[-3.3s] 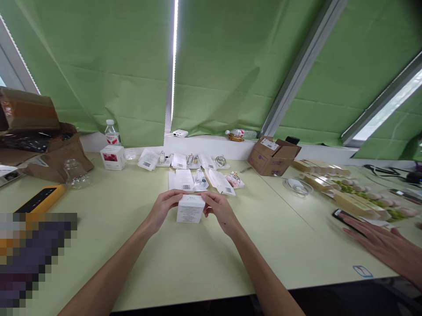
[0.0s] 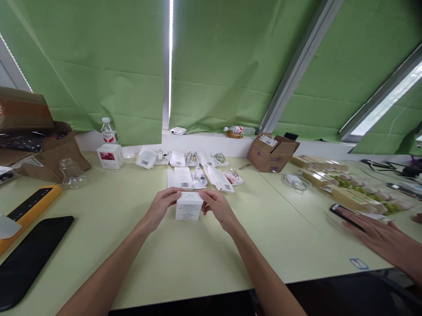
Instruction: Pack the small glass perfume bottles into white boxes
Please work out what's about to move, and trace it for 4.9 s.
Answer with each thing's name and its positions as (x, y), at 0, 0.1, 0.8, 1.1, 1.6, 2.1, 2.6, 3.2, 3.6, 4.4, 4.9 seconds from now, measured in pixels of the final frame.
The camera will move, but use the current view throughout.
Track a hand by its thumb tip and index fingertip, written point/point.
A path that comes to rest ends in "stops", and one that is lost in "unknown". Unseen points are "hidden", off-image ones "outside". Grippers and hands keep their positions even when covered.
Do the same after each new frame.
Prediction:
left hand: (182, 193)/(188, 190) (182, 193)/(188, 190) (182, 193)/(188, 190) (182, 193)/(186, 191) (184, 196)/(187, 194) (188, 201)/(192, 191) stops
right hand: (201, 192)/(195, 198) (201, 192)/(195, 198) (201, 193)/(196, 199) (201, 193)/(195, 195) (201, 193)/(195, 193) (201, 193)/(194, 192) (197, 198)/(192, 191) stops

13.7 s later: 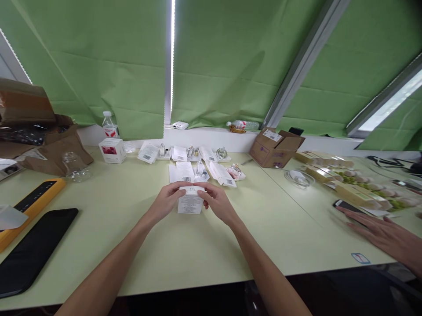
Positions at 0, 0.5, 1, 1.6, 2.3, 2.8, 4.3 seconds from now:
small white perfume box: (191, 200) (191, 200) (189, 200) (186, 200) (187, 203) (175, 200) (112, 152)
left hand: (185, 189)/(193, 185) (184, 189)/(193, 184) (183, 187)/(187, 193) (189, 197)/(193, 179) (197, 207)/(193, 180) (180, 215)/(180, 178) (125, 166)/(108, 164)
right hand: (200, 191)/(194, 185) (200, 191)/(193, 185) (200, 189)/(196, 185) (197, 189)/(191, 191) (194, 196)/(186, 196) (194, 199)/(189, 198) (194, 207)/(189, 203)

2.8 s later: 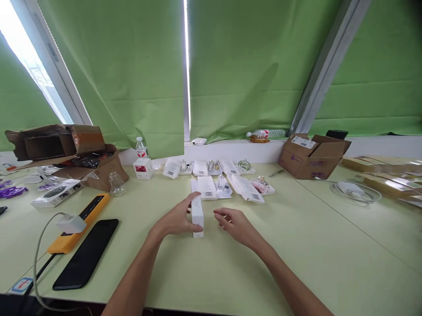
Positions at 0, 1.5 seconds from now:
small white perfume box: (197, 215) (143, 170)
left hand: (203, 231)/(201, 194) (153, 182)/(139, 180)
right hand: (216, 215)/(211, 214) (217, 224)/(211, 219)

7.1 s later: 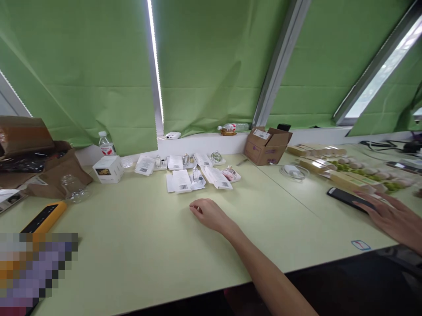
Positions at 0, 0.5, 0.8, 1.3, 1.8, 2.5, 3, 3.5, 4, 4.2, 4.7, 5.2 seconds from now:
flat white carton with barcode: (181, 181) (181, 181) (181, 181) (181, 181) (173, 195) (168, 214) stops
flat white cardboard insert: (170, 183) (170, 183) (170, 183) (170, 183) (159, 195) (151, 211) stops
small clear glass perfume bottle: (195, 176) (195, 176) (195, 176) (195, 176) (189, 186) (186, 200) (186, 200) (186, 200) (186, 200) (187, 201) (186, 196) (189, 181)
small dark blue bottle cap: (200, 179) (200, 179) (200, 179) (200, 179) (195, 189) (194, 202) (207, 192) (206, 196) (204, 198) hidden hidden hidden
right hand: (194, 208)/(196, 217) (196, 206)/(192, 200) (196, 205)/(193, 198) (195, 204)/(193, 200) (198, 197)/(195, 201) (186, 208)/(195, 196) (203, 197)/(203, 193) (203, 198)/(207, 192) (196, 197)/(197, 194) (189, 202)/(194, 196) (185, 198)/(191, 199) (191, 183)/(194, 185)

